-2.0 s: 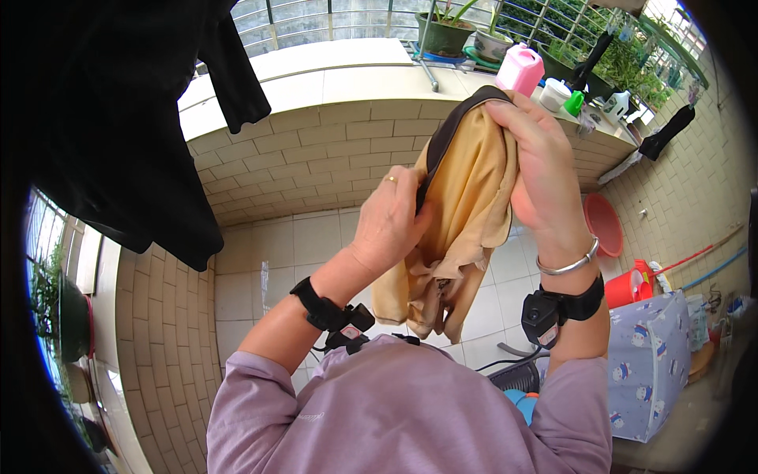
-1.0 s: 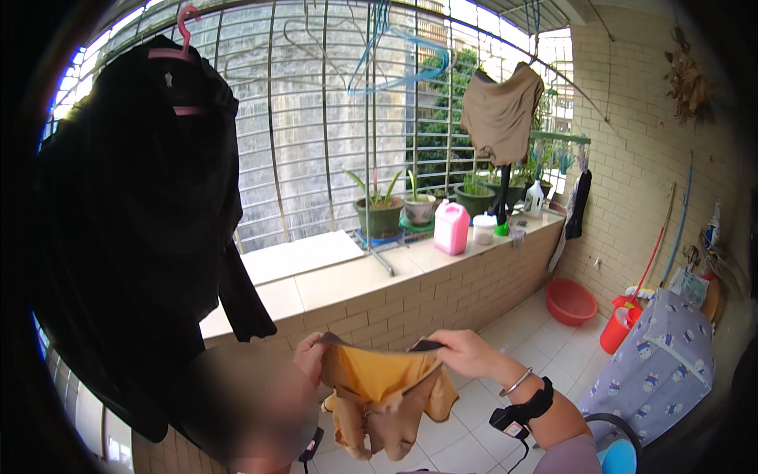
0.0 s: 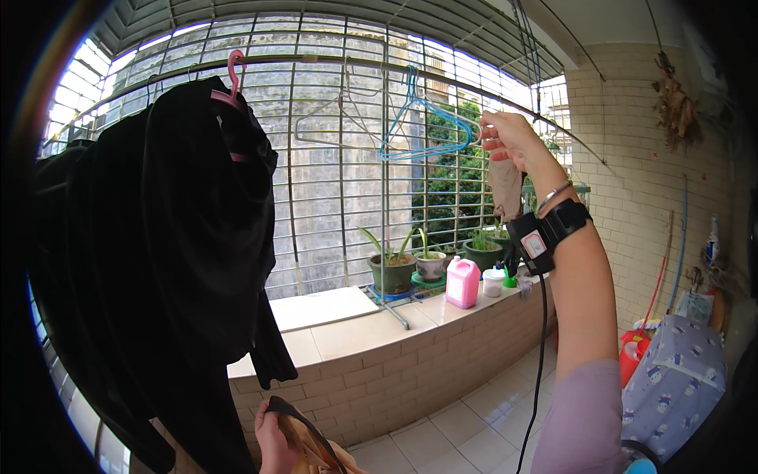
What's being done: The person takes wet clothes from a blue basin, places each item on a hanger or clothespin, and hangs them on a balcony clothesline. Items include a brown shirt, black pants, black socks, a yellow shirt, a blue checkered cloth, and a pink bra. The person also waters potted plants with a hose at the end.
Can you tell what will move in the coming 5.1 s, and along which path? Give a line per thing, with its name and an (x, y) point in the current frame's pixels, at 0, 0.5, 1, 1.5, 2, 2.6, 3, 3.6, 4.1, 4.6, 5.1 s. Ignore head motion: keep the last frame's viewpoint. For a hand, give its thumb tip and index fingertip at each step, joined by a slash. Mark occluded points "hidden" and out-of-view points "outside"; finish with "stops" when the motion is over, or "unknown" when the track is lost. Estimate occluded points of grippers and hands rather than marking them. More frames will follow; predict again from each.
yellow shirt with black collar: (314, 448) (300, 448) (319, 449) (364, 435) (385, 429) (379, 398) (420, 374) (430, 386) (432, 410) (443, 400) (461, 381)
white wire hanger: (441, 118) (435, 121) (466, 128) (492, 122) (516, 243) (454, 367) (437, 340) (465, 329) (410, 374) (426, 366) (470, 346)
left hand: (273, 407)/(275, 400) (259, 420)/(258, 412) (276, 419)/(275, 412) (312, 400)/(310, 394) (336, 371)/(342, 368) (358, 331)/(349, 331) (409, 325)/(409, 322) (439, 302)/(425, 300) (390, 361)/(378, 365) (415, 367)/(405, 371) (446, 386)/(425, 357)
right hand: (484, 112)/(481, 125) (464, 125)/(466, 139) (494, 128)/(498, 136) (506, 129)/(509, 139) (533, 297)/(522, 290) (516, 407)/(495, 419) (489, 392)/(464, 393) (472, 410)/(476, 400) (485, 364)/(481, 366) (460, 324)/(443, 320) (473, 307)/(470, 319)

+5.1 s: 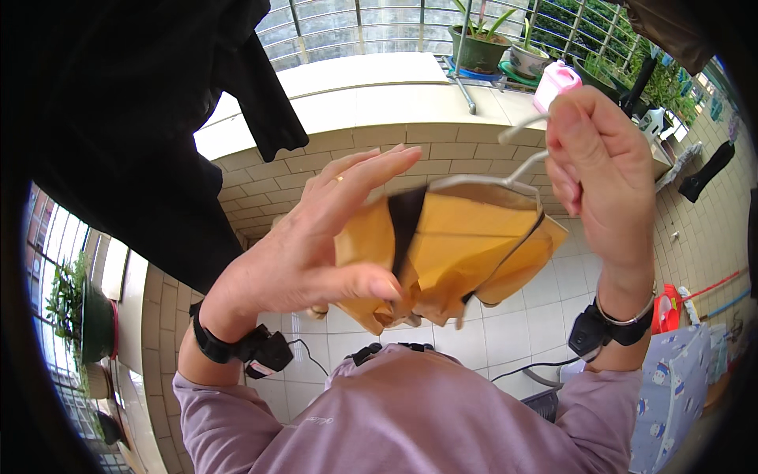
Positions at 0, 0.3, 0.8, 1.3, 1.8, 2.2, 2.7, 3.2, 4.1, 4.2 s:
yellow shirt with black collar: (438, 261) (451, 269) (442, 221) (427, 175) (409, 147) (369, 155) (353, 158) (346, 142) (340, 24) (336, 24)
white wire hanger: (491, 196) (498, 207) (460, 112) (396, 8) outside (269, 8) outside outside hidden hidden
black top on pink hanger: (178, 65) (178, 65) (178, 65) (178, 65) (178, 65) (178, 65) (178, 65) (178, 65) (113, 40) (109, 44)
black pants: (154, 207) (154, 207) (154, 207) (154, 207) (154, 207) (154, 207) (154, 207) (79, 116) (88, 139) (88, 139)
black jacket: hidden hidden (49, 208) (49, 208) (74, 128) (86, 119) hidden hidden hidden hidden
left hand: (405, 254)/(405, 169) (401, 240)/(403, 211) (345, 137)/(323, 135) unknown
right hand: (542, 105)/(527, 132) (547, 119)/(536, 147) (589, 236)/(571, 225) (551, 153)/(533, 147) (397, 122)/(384, 120) (332, 145)/(325, 142) (307, 112)/(303, 114) (274, 89)/(274, 88) unknown

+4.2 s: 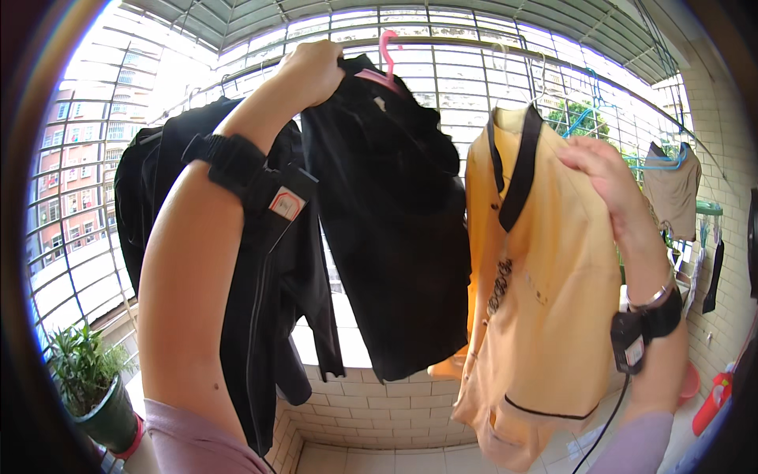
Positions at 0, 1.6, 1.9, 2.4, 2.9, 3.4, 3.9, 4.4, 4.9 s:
yellow shirt with black collar: (535, 290) (476, 396) stops
black top on pink hanger: (391, 219) (477, 431) (477, 431) hidden hidden hidden hidden hidden hidden
right hand: (558, 145)/(556, 157) outside/(575, 454) unknown

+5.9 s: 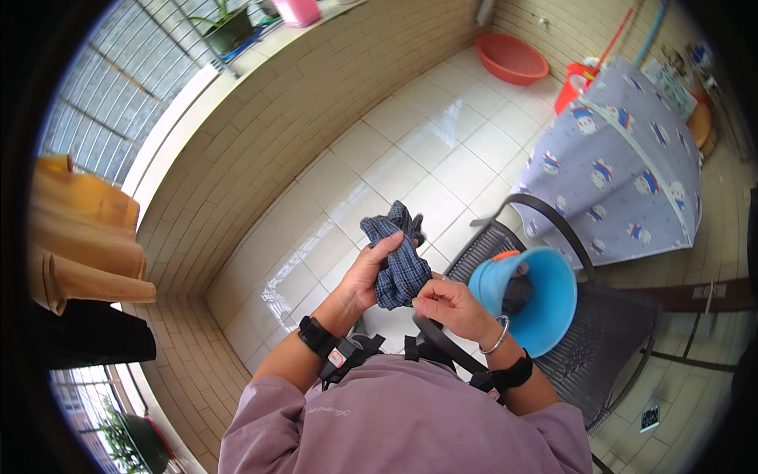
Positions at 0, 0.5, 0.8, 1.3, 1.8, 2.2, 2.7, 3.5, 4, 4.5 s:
blue checkered cloth sleeve: (405, 237) (323, 201) (292, 179) (282, 152) (326, 75) (337, 89) (344, 52) outside outside outside
blue checkered cloth sleeve: (397, 270) (275, 247) (242, 227) (213, 204) (238, 149) (284, 92) (323, 15) outside outside outside
left hand: (393, 233)/(411, 238) (265, 209)/(292, 220) (233, 207)/(258, 204) (204, 194)/(211, 188) (235, 150)/(234, 148) (309, 52)/(314, 50) (334, 10)/(335, 5) outside outside outside
right hand: (414, 306)/(420, 312) (319, 190)/(297, 200) (252, 167)/(258, 159) (293, 85)/(289, 88) (326, 23)/(311, 34) (312, 53)/(316, 49) outside/(353, 1) unknown

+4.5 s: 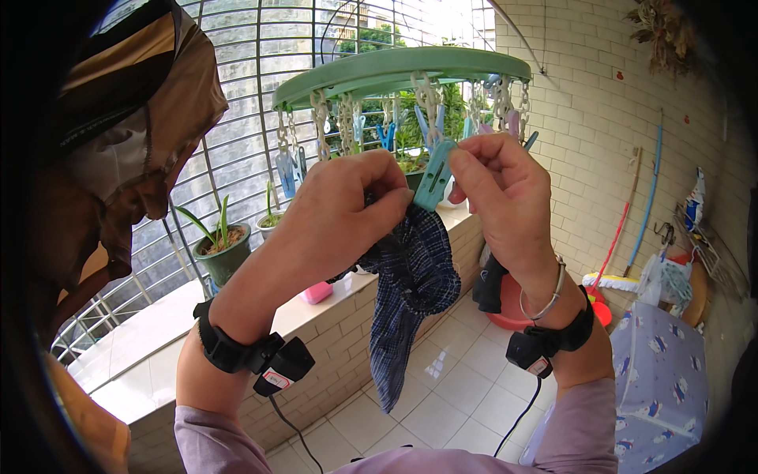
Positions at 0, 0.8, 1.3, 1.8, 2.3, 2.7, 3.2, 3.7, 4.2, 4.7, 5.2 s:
blue checkered cloth sleeve: (409, 290) (452, 361) stops
blue checkered cloth sleeve: (365, 258) (352, 316) (337, 350) (350, 339) (357, 341) (332, 317) (339, 309) (346, 295) (336, 291) stops
round green peg hanger: (403, 73) (369, 99) (369, 99) (369, 99) (369, 99) (367, 96) (367, 93) (376, 93) (334, 93) hidden hidden
teal clothespin: (435, 177) (476, 172) (476, 172) (476, 172) (476, 172) (476, 172) (476, 172) (476, 172) hidden hidden hidden
light blue clothespin: hidden (304, 181) (304, 181) (304, 181) (304, 181) (314, 186) (338, 200) (347, 203) hidden hidden hidden
left hand: (399, 200)/(390, 203) (302, 242)/(319, 248) (266, 286)/(285, 304) (327, 295)/(323, 287) (340, 270)/(334, 263) (322, 246)/(317, 242) (324, 219)/(318, 216) (332, 200)/(328, 198) (259, 217)/(274, 195) (407, 416)/(407, 415) outside
right hand: (454, 159)/(454, 157) (539, 218)/(556, 182) (354, 329)/(341, 311) (339, 283)/(346, 281) (355, 173)/(373, 152) (326, 154)/(324, 158) (334, 163)/(369, 172) (338, 175)/(382, 180) (446, 363)/(441, 336) outside unknown

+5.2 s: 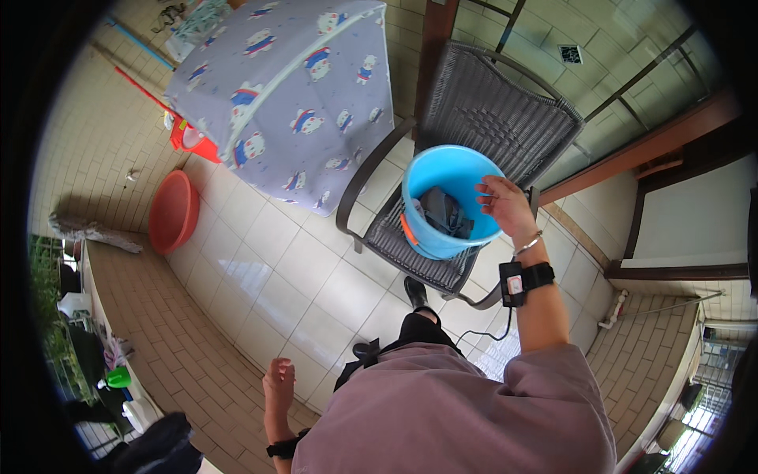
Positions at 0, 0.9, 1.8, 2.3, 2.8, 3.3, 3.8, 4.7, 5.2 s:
pink bra: hidden (418, 238) (417, 168) (311, 298) (247, 374) (210, 400) (196, 381) (169, 274) (130, 262)
left hand: (289, 366)/(288, 361) (332, 358)/(329, 355) (332, 261)/(327, 249) (269, 309)/(260, 283) (208, 375)/(223, 359) (192, 426)/(195, 401) (168, 399)/(167, 381) (129, 284)/(135, 278) (110, 278)/(113, 268)
right hand: (491, 179)/(483, 179) (431, 217)/(438, 218) (446, 163)/(429, 154) (285, 266)/(272, 279) (228, 368)/(210, 336) (196, 392)/(201, 392) (170, 366)/(169, 367) (135, 248)/(148, 257) (118, 255)/(119, 247)

